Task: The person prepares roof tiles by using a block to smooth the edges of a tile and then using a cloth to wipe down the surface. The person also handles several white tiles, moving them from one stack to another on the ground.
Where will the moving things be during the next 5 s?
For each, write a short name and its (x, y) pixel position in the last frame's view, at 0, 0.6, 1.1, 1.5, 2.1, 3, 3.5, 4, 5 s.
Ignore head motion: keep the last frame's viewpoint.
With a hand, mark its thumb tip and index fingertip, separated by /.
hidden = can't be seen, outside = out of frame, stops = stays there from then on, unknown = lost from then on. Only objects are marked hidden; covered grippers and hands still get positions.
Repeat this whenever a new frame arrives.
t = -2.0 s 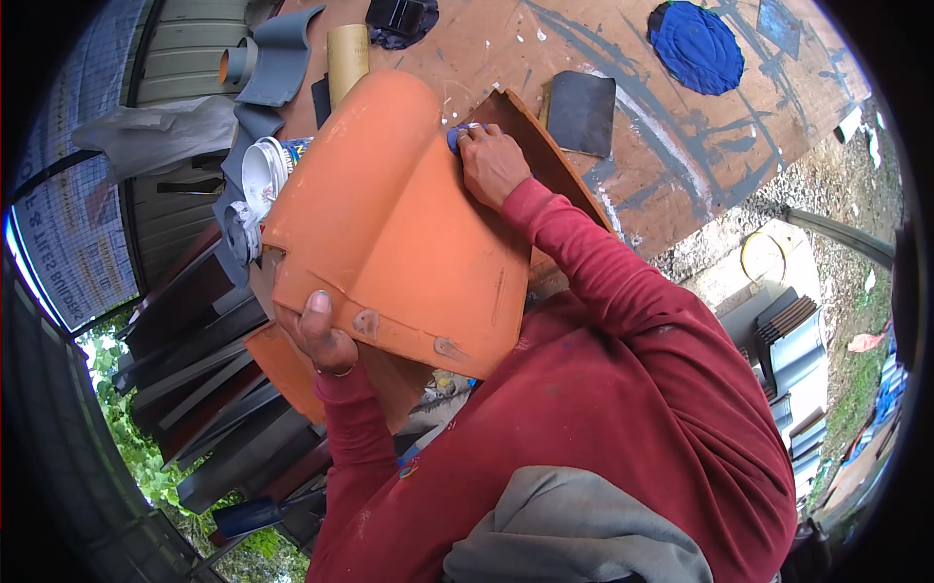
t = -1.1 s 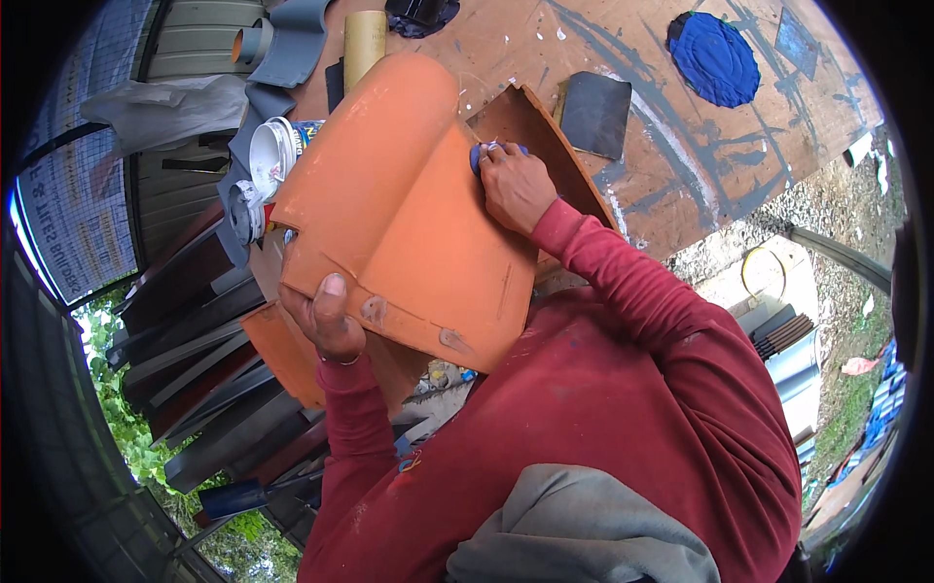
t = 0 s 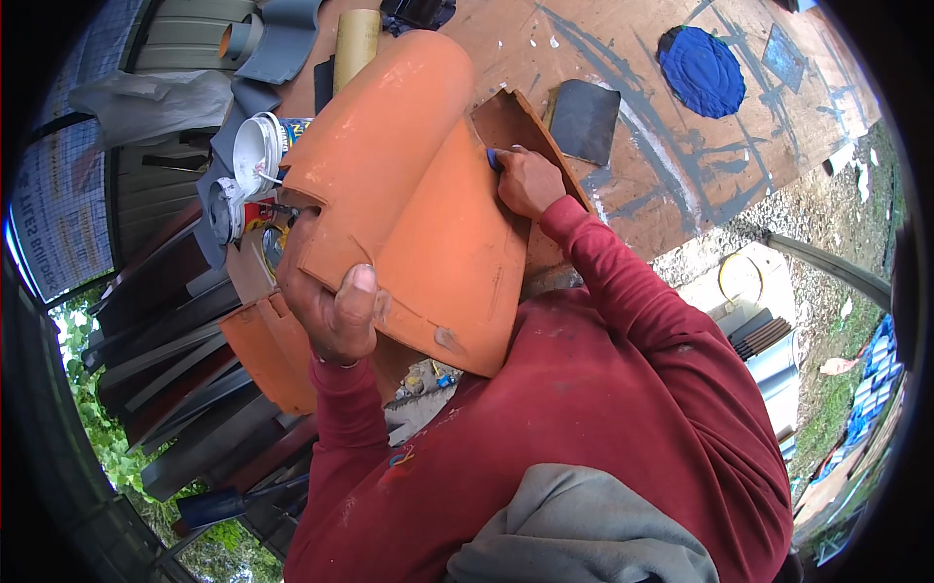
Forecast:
curved orange clay roof tile: (409, 204) (406, 205) (402, 220) (396, 219) (395, 208) (387, 227) (381, 232) (392, 237) (428, 233)
dark blue wiping cloth: (495, 159) (482, 184) (486, 171) (472, 149) (497, 164) (491, 135) (459, 103) (500, 265) (432, 268)
left hand: (357, 277)/(331, 206) (366, 278)/(341, 210) (358, 286)/(338, 223) (347, 290)/(322, 221) (346, 268)/(335, 213) (326, 293)/(315, 248) (324, 280)/(315, 241) (351, 259)/(343, 234) (397, 231)/(383, 209)
right hand: (501, 170)/(496, 161) (497, 188)/(489, 181) (499, 181)/(491, 170) (480, 144)/(476, 138) (507, 158)/(502, 155) (483, 120)/(482, 118) (458, 97)/(456, 75) (515, 284)/(504, 276) (468, 290)/(439, 277)

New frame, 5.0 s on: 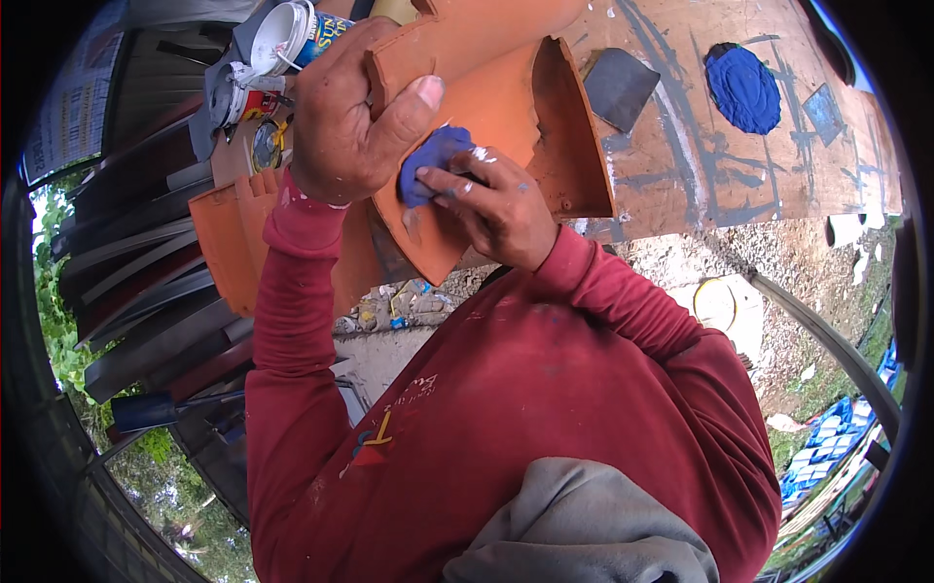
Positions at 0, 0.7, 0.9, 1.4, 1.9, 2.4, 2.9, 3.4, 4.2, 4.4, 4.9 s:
curved orange clay roof tile: (460, 95) (465, 84) (452, 76) (433, 95) (398, 168) (675, 111) (767, 149) (715, 78) (751, 140) (749, 144) (749, 136)
dark blue wiping cloth: (435, 163) (533, 125) (579, 104) (555, 73) (509, 211) (775, 217) (749, 234) (749, 212) (732, 264) (727, 231) (701, 192)
left hand: (430, 79)/(419, 61) (393, 52)/(404, 33) (368, 86)/(374, 64) (248, 203)/(258, 179) (227, 191)/(246, 164) (326, 61)/(369, 17) outside/(680, 1) outside (788, 122)/(748, 76) (792, 109)/(748, 66) (790, 110)/(747, 67)
right hand: (464, 200)/(441, 173) (541, 126)/(542, 114) (608, 78)/(598, 71) (569, 35)/(538, 43) (474, 226)/(515, 166) (804, 211)/(791, 175) (790, 260)/(782, 214) (732, 194)/(757, 185) (752, 260)/(746, 246) (736, 224)/(748, 221) (727, 184)/(729, 174)

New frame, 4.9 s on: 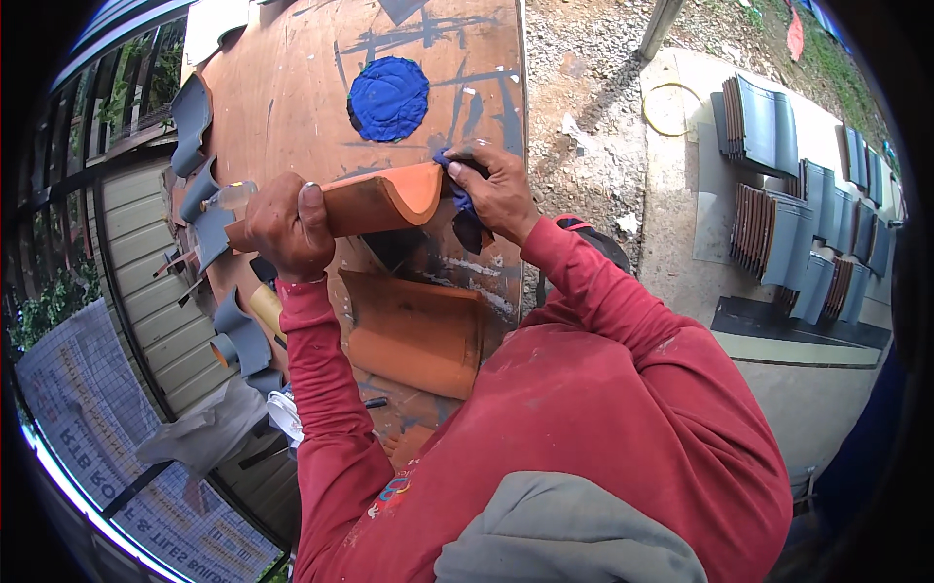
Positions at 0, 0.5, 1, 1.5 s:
curved orange clay roof tile: (362, 203) (367, 191) (344, 234) (329, 207)
dark blue wiping cloth: (466, 197) (483, 186) (512, 194) (448, 182)
left hand: (314, 178)/(304, 200) (319, 167)/(306, 192) (339, 206)/(324, 224) (287, 216)/(266, 193)
right hand: (458, 166)/(450, 158) (467, 156)/(466, 155) (498, 192)/(489, 155) (393, 146)/(387, 120)

